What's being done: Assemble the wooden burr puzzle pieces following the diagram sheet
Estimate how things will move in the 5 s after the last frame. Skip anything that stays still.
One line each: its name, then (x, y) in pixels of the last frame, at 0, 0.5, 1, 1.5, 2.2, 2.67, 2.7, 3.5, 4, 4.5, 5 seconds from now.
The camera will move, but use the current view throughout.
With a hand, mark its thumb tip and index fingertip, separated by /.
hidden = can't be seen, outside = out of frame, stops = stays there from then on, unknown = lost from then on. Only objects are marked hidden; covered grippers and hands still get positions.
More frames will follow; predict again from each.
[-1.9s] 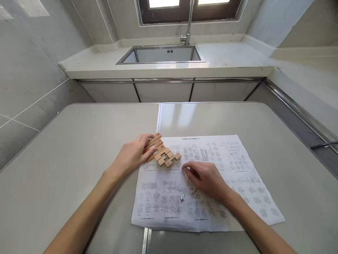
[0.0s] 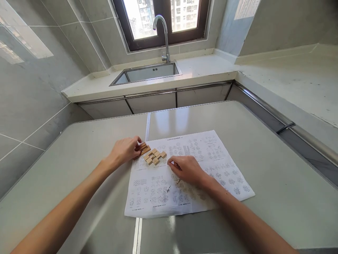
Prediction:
notched wooden slat marked 3: (143, 147) (155, 142) (177, 147) (176, 156) (174, 155) (172, 154) (172, 154) (172, 155) (170, 158) (172, 155) (172, 153)
slotted wooden slat: (142, 145) (154, 139) (181, 149) (188, 147) (185, 149) (186, 149) (186, 149) (193, 149) (189, 146) (190, 150) (185, 151)
notched wooden slat: (145, 150) (159, 145) (179, 144) (179, 152) (177, 153) (176, 156) (176, 156) (179, 156) (176, 157) (174, 158) (175, 159)
left hand: (139, 151)/(141, 146) (154, 145)/(154, 138) (182, 145)/(179, 141) (179, 151)/(181, 149) (179, 156)/(176, 156) (175, 152)/(174, 154) (175, 152)/(174, 154) (172, 148)/(173, 158) (172, 149)/(174, 160) (174, 148)/(173, 159) (174, 152)/(179, 153)
right hand: (172, 164)/(170, 167) (169, 156)/(166, 152) (181, 139)/(181, 148) (192, 136)/(189, 143) (187, 139)/(184, 146) (176, 146)/(179, 151) (174, 148)/(178, 151) (182, 144)/(186, 150) (181, 141)/(188, 153) (183, 147)/(185, 151) (183, 140)/(184, 144)

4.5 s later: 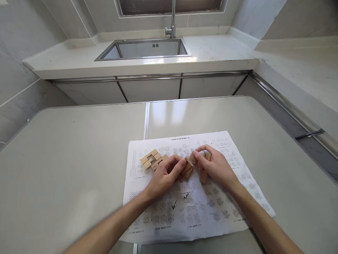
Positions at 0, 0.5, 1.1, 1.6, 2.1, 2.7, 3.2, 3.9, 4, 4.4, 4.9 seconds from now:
notched wooden slat marked 3: (185, 167) (183, 163) (184, 160) stops
slotted wooden slat: (202, 157) (200, 160) (190, 149) (191, 150) (192, 151) (192, 152) (188, 151) (187, 151) (187, 151) (186, 152) (182, 153)
left hand: (188, 159)/(185, 173) (188, 164)/(191, 163) (189, 162)/(193, 159) (188, 161)/(193, 162) (187, 161)/(191, 162) (188, 162)/(191, 165) (188, 163)/(188, 169) stops
right hand: (193, 153)/(195, 156) (198, 146)/(196, 149) (191, 153)/(187, 148) (192, 155)/(186, 147) (193, 156)/(186, 148) (194, 157)/(183, 145) (194, 159)/(182, 145) (196, 159)/(183, 146) (196, 160)/(183, 146) (195, 160)/(180, 147) (191, 164)/(177, 149)

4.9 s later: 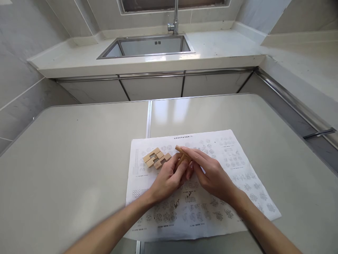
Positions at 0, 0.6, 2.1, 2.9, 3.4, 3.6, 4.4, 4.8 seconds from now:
notched wooden slat marked 3: (184, 159) (187, 155) (185, 153) (186, 153) (187, 151) (187, 151) (186, 149) (183, 148)
slotted wooden slat: (184, 152) (192, 147) (188, 146) (188, 147) (184, 151) (184, 151) (184, 153) (182, 153)
left hand: (191, 161)/(189, 168) (190, 158)/(191, 165) (186, 158)/(186, 167) (185, 157)/(187, 165) (186, 156)/(182, 168) (187, 156)/(184, 167) (187, 156)/(187, 164) (185, 155)/(188, 159)
right hand: (194, 162)/(179, 147) (198, 156)/(188, 139) (196, 156)/(185, 140) (196, 157)/(185, 140) (192, 162)/(180, 144) (194, 161)/(181, 144) (192, 163)/(184, 146) (192, 161)/(188, 155)

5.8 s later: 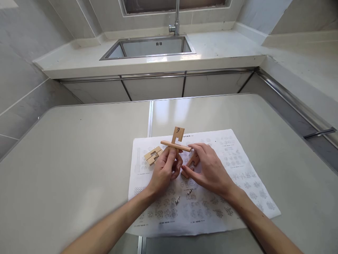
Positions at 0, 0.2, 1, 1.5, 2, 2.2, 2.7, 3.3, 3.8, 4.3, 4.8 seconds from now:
notched wooden slat: (191, 166) (190, 167) (193, 156) (196, 152) (196, 147) (192, 149) stops
right hand: (185, 165)/(187, 147) (181, 175)/(183, 150) (186, 162)/(190, 139) (188, 158)/(196, 138) (195, 149)/(195, 141) (194, 149)/(192, 144) (194, 152)/(189, 144) (195, 155)/(189, 144) (192, 157)/(190, 144) stops

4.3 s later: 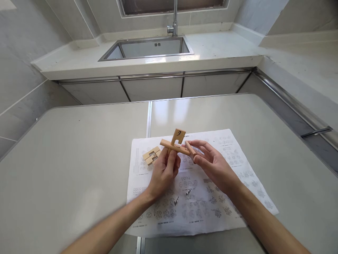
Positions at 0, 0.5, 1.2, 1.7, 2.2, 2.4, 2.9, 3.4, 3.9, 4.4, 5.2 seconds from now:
notched wooden slat marked 3: (176, 143) (176, 143) (176, 143) (175, 143) (174, 143) (174, 143) (174, 144) (184, 153) (185, 156) (199, 146) (208, 140)
slotted wooden slat: (176, 147) (175, 147) (175, 147) (175, 147) (175, 148) (174, 147) (175, 148) (184, 157) (187, 159) (199, 146) (210, 141)
notched wooden slat: (191, 150) (190, 150) (190, 150) (190, 150) (190, 152) (191, 153) (190, 151) (187, 162) (188, 164) (203, 151) (210, 144)
left hand: (177, 149)/(177, 160) (177, 149)/(177, 159) (177, 149)/(178, 158) (177, 149)/(177, 160) (176, 149)/(175, 160) (176, 149)/(176, 159) (177, 152)/(179, 154) (185, 163)/(187, 176) (192, 168)/(195, 175) (194, 173)/(199, 178) (196, 178)/(199, 180)
right hand: (191, 157)/(189, 144) (190, 157)/(189, 145) (190, 158)/(189, 144) (192, 156)/(189, 145) (197, 153)/(188, 145) (197, 154)/(189, 145) (194, 161)/(190, 144) (187, 167)/(188, 148) (189, 171)/(190, 152) (202, 150)/(201, 140) (202, 143)/(213, 134)

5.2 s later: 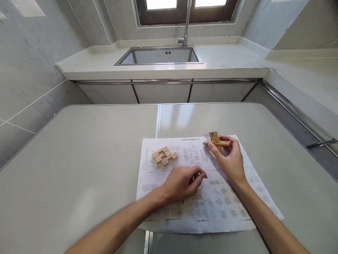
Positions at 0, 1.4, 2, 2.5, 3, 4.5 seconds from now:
bunch of notched wooden blocks: (165, 156) (170, 160) (177, 165) (182, 173) (187, 177) (188, 167)
left hand: (204, 177)/(206, 180) (173, 163)/(176, 152) (180, 170)/(177, 157) (183, 174)/(180, 166) (185, 178)/(185, 167) (183, 175)/(184, 159)
right hand: (210, 145)/(221, 137) (215, 150)/(217, 143) (189, 168)/(185, 164) (185, 175)/(184, 164) (183, 187)/(178, 167) (187, 172)/(182, 159)

